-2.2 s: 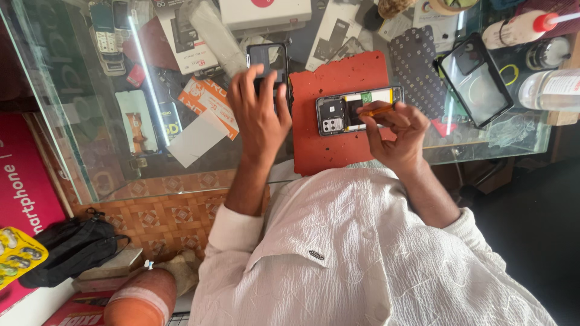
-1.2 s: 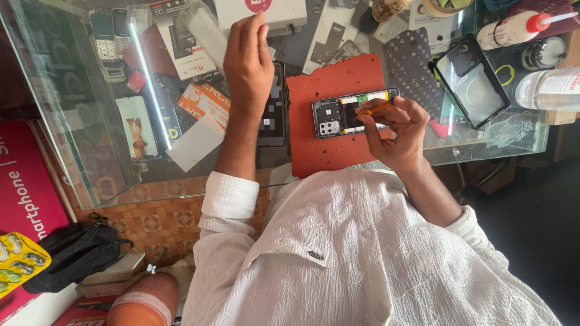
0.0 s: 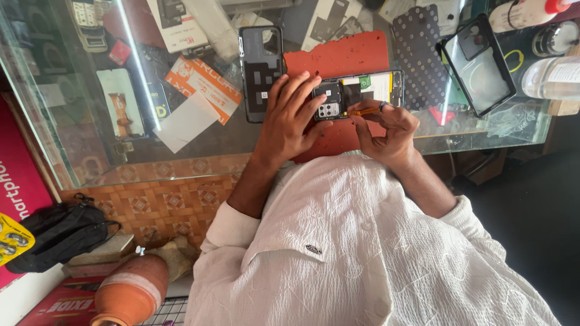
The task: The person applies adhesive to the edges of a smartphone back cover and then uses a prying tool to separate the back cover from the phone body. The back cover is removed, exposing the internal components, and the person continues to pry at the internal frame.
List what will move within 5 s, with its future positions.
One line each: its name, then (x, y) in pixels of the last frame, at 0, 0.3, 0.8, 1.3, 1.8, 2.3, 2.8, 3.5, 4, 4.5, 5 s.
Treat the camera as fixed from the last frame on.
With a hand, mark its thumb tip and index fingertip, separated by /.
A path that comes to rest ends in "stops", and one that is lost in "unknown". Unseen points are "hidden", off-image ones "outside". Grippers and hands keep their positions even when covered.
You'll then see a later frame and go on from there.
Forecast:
orange precision screwdriver: (365, 110) (361, 111) (347, 119) (352, 107) (352, 108) (373, 99) (368, 87) (345, 88) (348, 84) (347, 88) (368, 72)
left hand: (333, 123)/(324, 96) (329, 121)/(322, 102) (328, 119)/(319, 102) (328, 120)/(319, 103) (328, 120)/(318, 103) (335, 124)/(323, 107) (303, 103)/(292, 102) (272, 95)/(268, 82) (332, 120)/(324, 102) (331, 119)/(323, 102) (333, 99)/(330, 90)
right hand: (357, 118)/(386, 105) (353, 118)/(373, 110) (347, 124)/(346, 122) (341, 114)/(353, 101) (341, 120)/(361, 98) (363, 108)/(390, 88) (359, 95)/(387, 77) (341, 91)/(349, 85) (335, 93)/(353, 73) (347, 95)/(356, 77) (359, 81)/(388, 55)

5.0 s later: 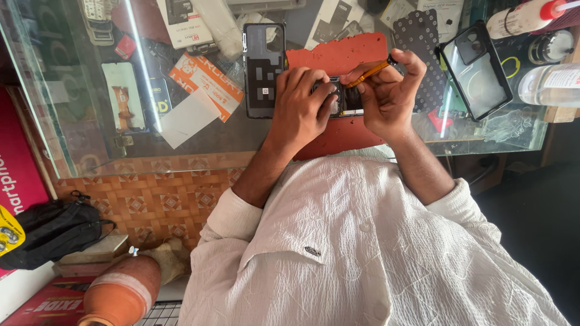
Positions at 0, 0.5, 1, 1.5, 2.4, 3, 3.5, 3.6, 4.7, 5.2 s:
orange precision screwdriver: (371, 72) (362, 73) (347, 84) (345, 82) (349, 80) (354, 75) (356, 74) (362, 72) (321, 97) (318, 89)
left hand: (335, 98)/(332, 89) (294, 87)/(286, 84) (277, 92)/(271, 80) (334, 129)/(314, 85) (333, 129)/(317, 92) (333, 128)/(320, 99) (334, 130)/(320, 98) (334, 124)/(318, 94) (285, 97)/(275, 79) (323, 127)/(312, 97)
right hand: (361, 81)/(391, 55) (353, 86)/(381, 60) (336, 87)/(353, 69) (339, 84)/(352, 81) (339, 82)/(354, 60) (341, 83)/(359, 58) (354, 82)/(370, 62) (356, 80)/(377, 56) (315, 102)/(323, 92) (323, 95)/(321, 85)

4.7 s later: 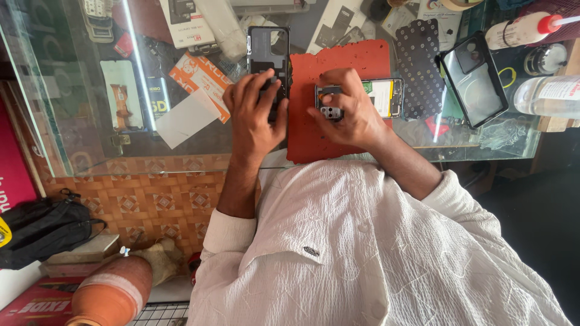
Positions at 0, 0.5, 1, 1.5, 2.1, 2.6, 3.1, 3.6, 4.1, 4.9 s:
orange precision screwdriver: (325, 99) (323, 90) (329, 80) (342, 75) (322, 85) (332, 75) (329, 76) (333, 74) (333, 77) (335, 93)
left hand: (289, 97)/(279, 79) (325, 129)/(316, 99) (323, 128)/(314, 103) (318, 97)/(314, 91) (280, 91)/(272, 80) (330, 130)/(312, 94) (328, 130)/(314, 96) (332, 128)/(318, 91) (330, 125)/(315, 91) (278, 81)/(273, 76)
right hand: (318, 103)/(328, 93) (326, 97)/(327, 87) (324, 94)/(335, 70) (337, 85)/(363, 50) (330, 90)/(336, 80) (321, 82)/(338, 63) (322, 88)/(343, 63) (323, 82)/(326, 62) (339, 82)/(350, 58) (329, 105)/(347, 82)

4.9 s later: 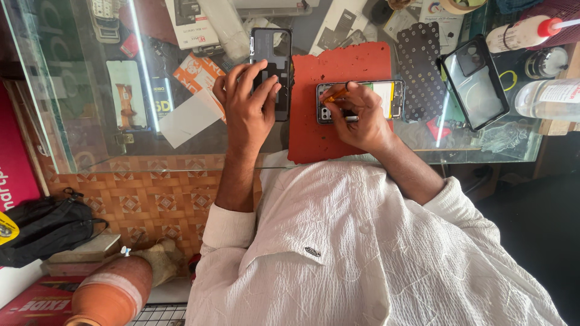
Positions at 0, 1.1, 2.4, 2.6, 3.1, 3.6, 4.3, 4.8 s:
orange precision screwdriver: (337, 94) (326, 103) (349, 95) (347, 96) (340, 109) (327, 114) (328, 108) (324, 110)
left hand: (280, 82)/(276, 77) (331, 124)/(305, 79) (312, 117)/(305, 109) (320, 119)/(315, 116) (282, 92)/(281, 84) (281, 100)/(274, 76) (321, 123)/(313, 111) (320, 119)/(315, 108)
right hand: (331, 106)/(349, 83) (324, 110)/(329, 97) (339, 106)/(368, 76) (337, 108)/(366, 78) (334, 118)/(351, 99) (321, 119)/(326, 112) (320, 117)/(328, 95) (324, 125)/(321, 111)

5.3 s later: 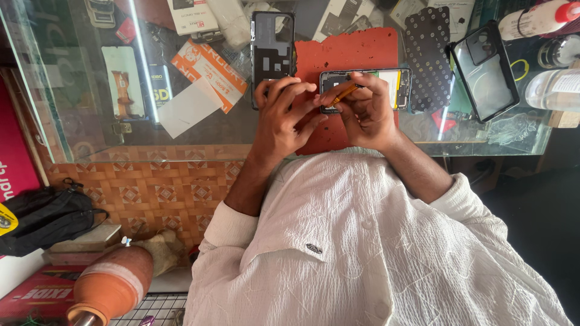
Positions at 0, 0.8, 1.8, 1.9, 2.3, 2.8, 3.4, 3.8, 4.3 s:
orange precision screwdriver: (343, 94) (370, 88) (356, 103) (352, 106) (343, 112) (347, 107) (355, 104) (373, 91) (392, 88)
left hand: (325, 118)/(317, 104) (324, 113)/(318, 112) (307, 108)/(301, 105) (299, 104)/(296, 103) (266, 82)/(263, 71) (331, 119)/(319, 76) (334, 117)/(319, 93) (331, 118)/(328, 113) (329, 119)/(321, 114)
right hand: (338, 106)/(352, 78) (361, 99)/(391, 70) (348, 111)/(374, 95) (346, 113)/(367, 100) (343, 119)/(349, 112) (334, 114)/(353, 97) (351, 110)/(364, 93) (363, 101)/(397, 75) (379, 98)/(419, 70)

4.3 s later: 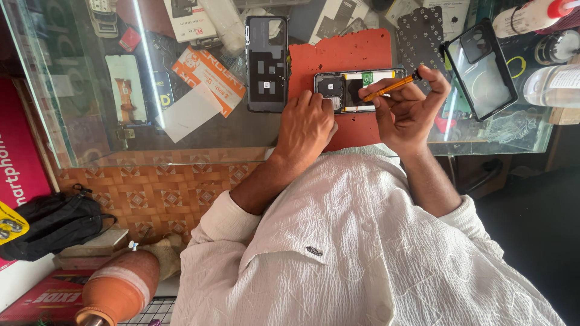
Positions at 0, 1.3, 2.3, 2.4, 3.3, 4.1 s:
orange precision screwdriver: (391, 87) (362, 96) (365, 91) (361, 92) (360, 67) (338, 49)
left hand: (329, 119)/(321, 114) (316, 111)/(306, 112) (322, 112)/(312, 105) (329, 118)/(320, 109) (334, 117)/(319, 82) (334, 113)/(322, 93)
right hand: (379, 97)/(418, 68) (352, 105)/(381, 89) (351, 102)/(387, 75) (349, 103)/(385, 74) (348, 81)/(378, 57) (334, 64)/(349, 16)

